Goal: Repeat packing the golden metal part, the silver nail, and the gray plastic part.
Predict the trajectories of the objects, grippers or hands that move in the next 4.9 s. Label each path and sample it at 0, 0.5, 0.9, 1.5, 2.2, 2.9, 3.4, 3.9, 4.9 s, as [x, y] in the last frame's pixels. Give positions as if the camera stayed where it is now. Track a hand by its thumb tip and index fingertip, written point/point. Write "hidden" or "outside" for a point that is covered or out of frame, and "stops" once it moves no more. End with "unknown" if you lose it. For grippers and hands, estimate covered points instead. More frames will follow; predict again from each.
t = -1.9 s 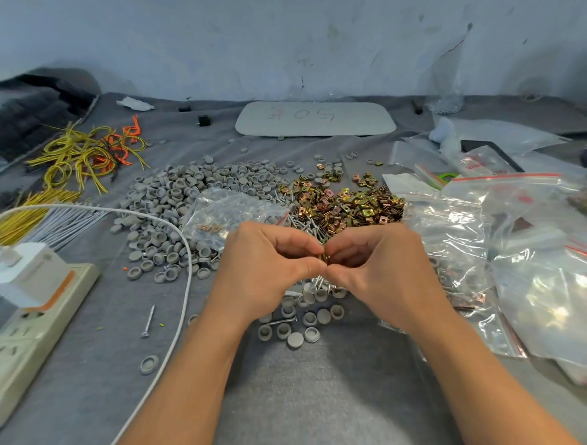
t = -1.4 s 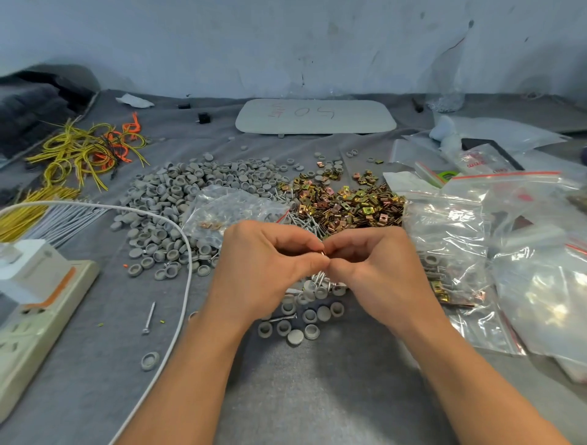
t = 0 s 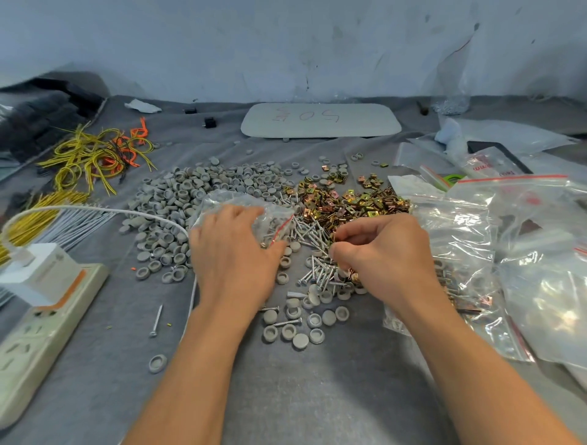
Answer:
clear zip bag with red seal: [252, 213] [260, 213] [274, 218] [253, 215] [246, 199] [291, 227] [253, 221] stops
golden metal clip: [333, 239] [287, 225] hidden hidden hidden hidden hidden hidden hidden
golden metal clip: hidden hidden hidden hidden hidden hidden [335, 240] [317, 233] [326, 240]
left hand: [284, 228]/[262, 205] [278, 219]/[290, 206] [278, 210]/[291, 196] [230, 196]/[232, 177] [226, 208]/[219, 168] [306, 234]/[290, 187] [350, 252]/[347, 219] [322, 240]/[329, 218] [329, 239]/[334, 225]
right hand: [327, 249]/[335, 243] [287, 236]/[277, 237] [272, 223]/[293, 243] [367, 232]/[350, 230] [386, 252]/[376, 247] [364, 239]/[359, 241] [344, 238]/[340, 238] [354, 245]/[358, 232] [326, 244]/[326, 239]

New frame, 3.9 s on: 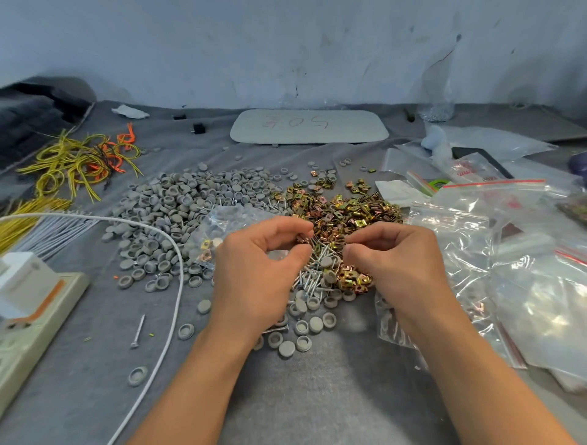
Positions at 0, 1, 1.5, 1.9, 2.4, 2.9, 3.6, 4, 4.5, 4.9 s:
golden metal clip: [303, 239] [312, 246] [311, 246] [323, 250] [325, 252] [321, 257] [310, 256] [318, 256] [306, 253] [314, 262]
left hand: [309, 246]/[315, 224] [315, 245]/[320, 231] [307, 254]/[317, 235] [324, 253]/[321, 233] [331, 263]/[328, 234] [330, 269]/[319, 256] [311, 268]/[315, 256] [317, 262]/[323, 246] [312, 260]/[319, 240] [318, 264]/[328, 250]
right hand: [340, 251]/[344, 238] [312, 250]/[312, 245] [310, 260]/[309, 249] [321, 267]/[321, 256] [327, 266]/[324, 261] [322, 271]/[308, 245] [311, 272]/[306, 251] [318, 267]/[315, 243] [314, 255]/[308, 250] [316, 262]/[314, 277]

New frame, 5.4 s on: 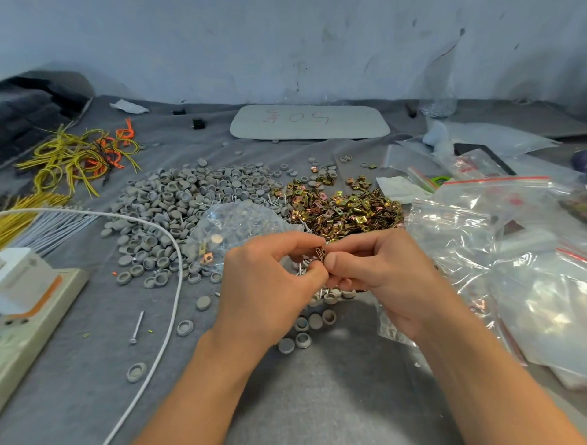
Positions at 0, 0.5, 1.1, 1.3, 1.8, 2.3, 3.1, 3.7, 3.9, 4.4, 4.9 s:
clear zip bag with red seal: [238, 227] [238, 227] [238, 227] [238, 227] [238, 227] [238, 227] [247, 217] [256, 221] [256, 223] [240, 198] [239, 207]
golden metal clip: hidden hidden [344, 263] [336, 249] [323, 249] [325, 236] hidden hidden hidden hidden hidden
left hand: [322, 261]/[328, 239] [304, 240]/[309, 226] [312, 246]/[316, 239] [335, 262]/[338, 236] [325, 259]/[322, 240] [295, 226]/[299, 207] [277, 226]/[288, 200] [242, 209]/[252, 196] [262, 240]/[276, 202] [271, 219]/[278, 191] [304, 235]/[295, 199]
right hand: [322, 265]/[318, 260] [373, 228]/[364, 210] [348, 254]/[342, 261] [341, 251]/[337, 249] [324, 267]/[316, 244] [328, 234]/[320, 240] [278, 232]/[269, 235] [254, 250]/[254, 212] [290, 254]/[263, 229] [322, 221]/[316, 218] [344, 211]/[336, 215]

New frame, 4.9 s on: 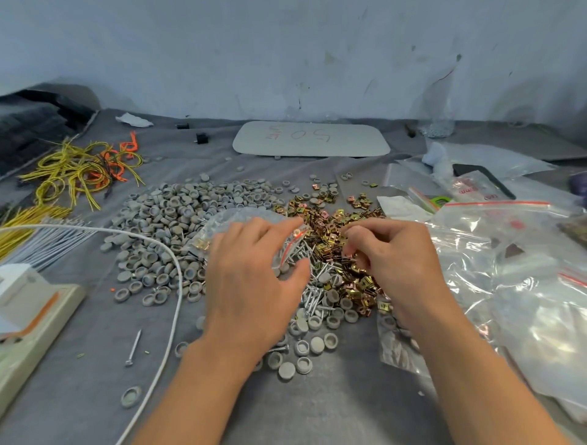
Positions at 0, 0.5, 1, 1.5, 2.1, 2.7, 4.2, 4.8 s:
clear zip bag with red seal: [243, 223] [243, 223] [243, 223] [247, 225] [237, 214] [216, 230] [233, 240] [229, 241]
golden metal clip: [346, 235] [326, 254] [311, 251] [289, 245] hidden hidden hidden hidden
small bunch of silver nails: hidden hidden hidden hidden hidden hidden [269, 253] [255, 251]
left hand: [307, 256]/[298, 219] [326, 262]/[326, 245] [305, 248]/[312, 238] [271, 238]/[269, 231] [239, 220]/[246, 207] [207, 216]/[210, 204] [219, 230]/[227, 225] [232, 237]/[242, 229]
right hand: [346, 232]/[338, 236] [331, 254]/[319, 268] [310, 256]/[313, 249] [289, 246]/[287, 250] [259, 226]/[245, 224] [251, 273]/[263, 272] [266, 251]/[266, 244] [262, 261]/[244, 249]

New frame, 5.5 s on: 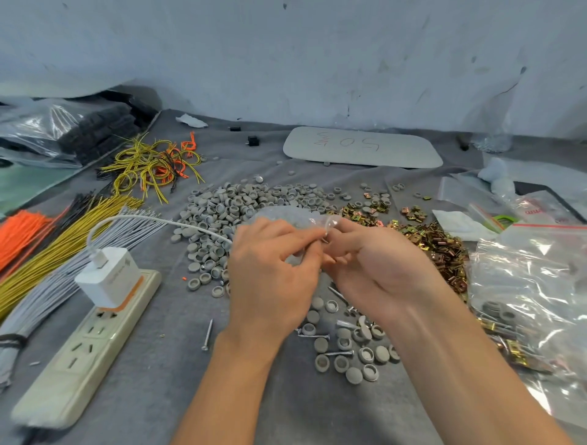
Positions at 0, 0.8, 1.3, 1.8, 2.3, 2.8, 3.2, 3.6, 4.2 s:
clear zip bag with red seal: [295, 222] [304, 229] [284, 202] [295, 213] [294, 215] [300, 217] [313, 227] [325, 238] [331, 246]
left hand: [318, 239]/[323, 229] [286, 220]/[295, 215] [252, 206]/[253, 192] [265, 211]/[270, 197] [262, 212]/[267, 199] [269, 213]/[274, 199] [280, 220]/[286, 207] [319, 238]/[322, 226] [329, 240]/[327, 204]
right hand: [321, 263]/[305, 232] [343, 243]/[337, 210] [286, 289]/[308, 285] [303, 294]/[304, 283] [329, 255]/[324, 265] [337, 282]/[340, 283] [348, 287]/[338, 278] [338, 263]/[338, 253] [334, 254]/[327, 261]

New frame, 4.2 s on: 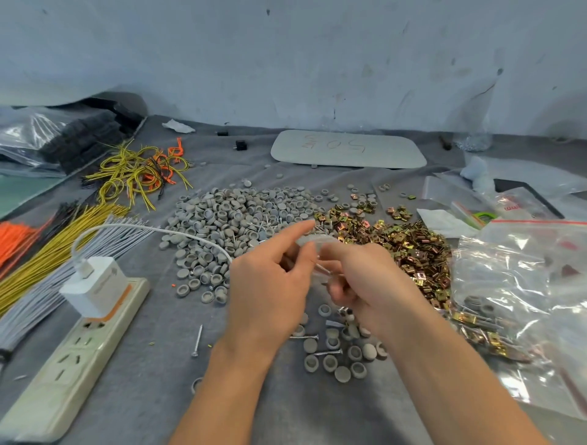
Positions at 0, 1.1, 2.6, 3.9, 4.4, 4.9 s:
clear zip bag with red seal: [316, 248] [294, 193] [299, 246] [296, 243] [299, 244] [303, 248]
left hand: [314, 242]/[311, 206] [262, 115]/[276, 116] [274, 248]/[282, 229] [266, 245]/[274, 229] [271, 246]/[280, 230] [276, 248]/[286, 235]
right hand: [320, 255]/[314, 262] [330, 153]/[310, 157] [298, 328]/[287, 317] [326, 282]/[318, 282] [338, 313]/[329, 325] [342, 271]/[332, 291]

